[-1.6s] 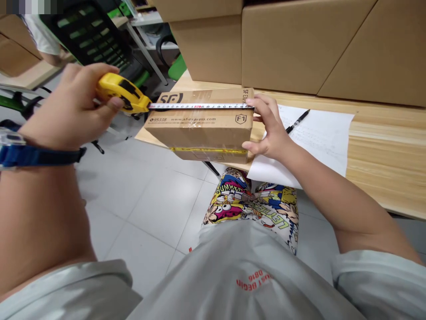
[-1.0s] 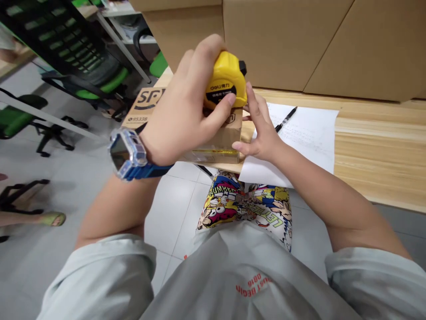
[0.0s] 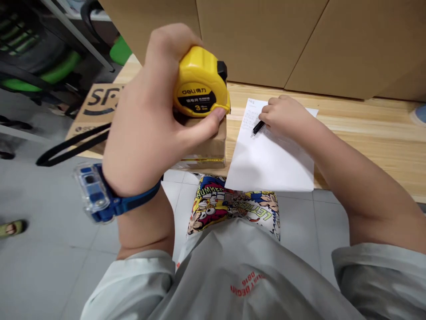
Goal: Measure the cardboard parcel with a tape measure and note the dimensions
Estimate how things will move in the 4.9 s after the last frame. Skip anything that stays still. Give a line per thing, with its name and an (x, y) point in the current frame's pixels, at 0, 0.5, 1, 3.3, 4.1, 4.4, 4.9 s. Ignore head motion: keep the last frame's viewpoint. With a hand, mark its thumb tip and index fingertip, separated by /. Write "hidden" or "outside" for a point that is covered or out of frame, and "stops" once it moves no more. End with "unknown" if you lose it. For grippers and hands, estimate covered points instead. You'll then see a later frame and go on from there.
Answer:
yellow tape measure: (201, 84) (199, 83) (195, 81) (216, 110) (213, 103) (211, 103) (122, 113)
small SF cardboard parcel: (156, 124) (156, 124) (156, 124) hidden (185, 127) (183, 128) (179, 126)
black pen: (262, 123) (278, 102) (285, 106) (257, 115) stops
left hand: (223, 118)/(201, 52) (221, 113)/(197, 51) (219, 119)/(172, 46) (217, 123)/(221, 90) (207, 113)/(217, 79) (201, 112)/(214, 77) (131, 122)/(116, 91)
right hand: (264, 126)/(269, 126) (261, 101)/(264, 110) (261, 124)/(262, 124) unknown

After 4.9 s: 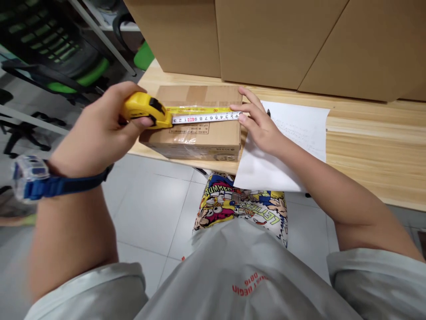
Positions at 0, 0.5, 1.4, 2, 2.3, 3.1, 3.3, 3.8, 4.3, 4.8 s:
yellow tape measure: (146, 109) (101, 116) (230, 105) (209, 80) (198, 96) (160, 144) (157, 155) (185, 125) (212, 80) (165, 103)
small SF cardboard parcel: (194, 122) (193, 124) (196, 121) (209, 134) (213, 132) (202, 133) (201, 133) (205, 131) (210, 134) (198, 134)
left hand: (154, 116)/(142, 90) (107, 126)/(93, 96) (228, 112)/(222, 87) (213, 92)/(196, 70) (203, 101)/(189, 87) (169, 154)/(154, 126) (163, 164)/(148, 137) (187, 130)/(180, 110) (211, 93)/(209, 65) (178, 113)/(148, 72)
right hand: (238, 119)/(225, 108) (242, 123)/(229, 108) (245, 131)/(231, 109) (235, 164)/(222, 136) (234, 164)/(222, 132) (234, 166)/(222, 133) (233, 165)/(222, 133) (231, 161)/(223, 130) (234, 162)/(225, 132) (224, 163)/(236, 96)

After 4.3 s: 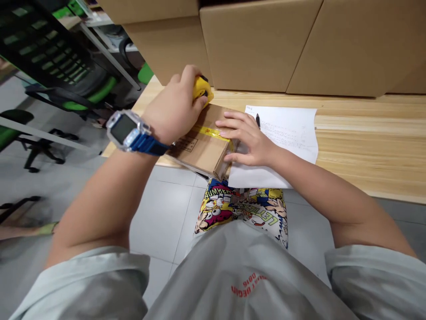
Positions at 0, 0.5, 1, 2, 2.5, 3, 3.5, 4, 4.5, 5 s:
yellow tape measure: (202, 90) (156, 113) (175, 136) (200, 92) (101, 92) (125, 88) (211, 93) (213, 94) (210, 94) (209, 92)
small SF cardboard parcel: (198, 138) (190, 139) (181, 128) (190, 127) (183, 124) (184, 125) (177, 123) stops
black pen: (258, 121) (258, 121) (258, 121) (258, 121) (258, 121) (258, 121) (258, 121) (261, 137) (287, 102) (280, 110)
left hand: (201, 101)/(199, 77) (168, 121)/(140, 88) (186, 150)/(155, 133) (194, 94)/(210, 66) (94, 95)/(83, 67) (112, 97)/(106, 63) (233, 122)/(215, 63) (235, 117)/(221, 69) (223, 114)/(218, 72) (225, 113)/(214, 64)
right hand: (226, 163)/(215, 136) (216, 165)/(226, 102) (215, 163)/(236, 85) (219, 171)/(215, 114) (219, 170)/(216, 110) (219, 170)/(216, 109) (239, 163)/(222, 101) (258, 127)/(252, 127) (259, 94)/(262, 120) (256, 132)/(259, 130)

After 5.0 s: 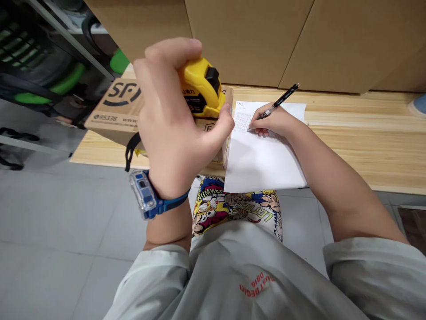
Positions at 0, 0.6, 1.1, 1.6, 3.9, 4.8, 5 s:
yellow tape measure: (201, 88) (203, 88) (207, 81) (212, 110) hidden (182, 93) (176, 111)
small SF cardboard parcel: (163, 121) (163, 121) (164, 125) (179, 130) (173, 122) (185, 146) (191, 145)
black pen: (274, 107) (266, 117) (256, 114) stops
left hand: (220, 112)/(208, 53) (226, 108)/(206, 46) (242, 109)/(220, 34) (223, 133)/(207, 76) unknown
right hand: (249, 130)/(253, 128) (265, 109)/(264, 108) (223, 169)/(225, 87) (226, 135)/(225, 97) (229, 162)/(215, 132) (223, 184)/(207, 159) (221, 180)/(205, 156)

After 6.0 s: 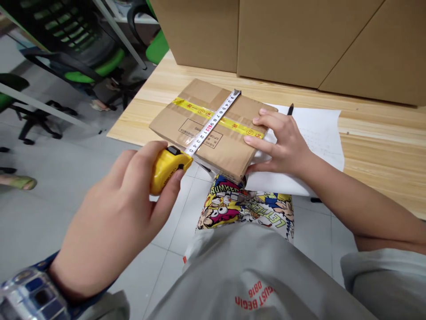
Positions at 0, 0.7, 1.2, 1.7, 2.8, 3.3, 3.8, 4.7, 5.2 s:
yellow tape measure: (169, 168) (193, 129) (229, 82) (223, 78) (196, 92) (213, 108) (221, 116) (265, 81) (256, 76)
small SF cardboard parcel: (213, 129) (220, 128) (226, 132) (220, 132) (213, 130) (212, 124) (211, 122) (209, 118) (210, 118)
left hand: (178, 177)/(169, 142) (200, 134)/(191, 112) (233, 88)/(225, 69) (231, 89)/(223, 63) (210, 96)/(191, 67) (224, 115)/(202, 72) (229, 131)/(206, 99) (259, 105)/(272, 38) (233, 90)/(271, 31)
right hand: (247, 176)/(240, 141) (243, 172)/(238, 140) (243, 168)/(239, 137) (245, 157)/(258, 99) (261, 117)/(243, 109) (261, 147)/(256, 93) unknown

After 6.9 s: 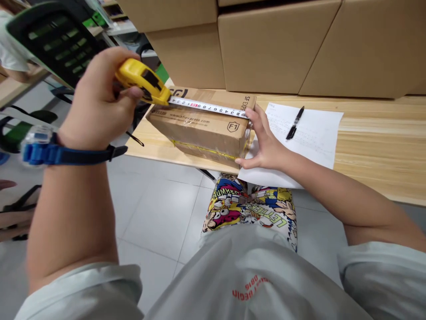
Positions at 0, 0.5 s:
yellow tape measure: (142, 83) (236, 95)
left hand: (137, 98)/(137, 59) (253, 119)/(247, 77)
right hand: (234, 167)/(234, 110) (238, 165)/(239, 102)

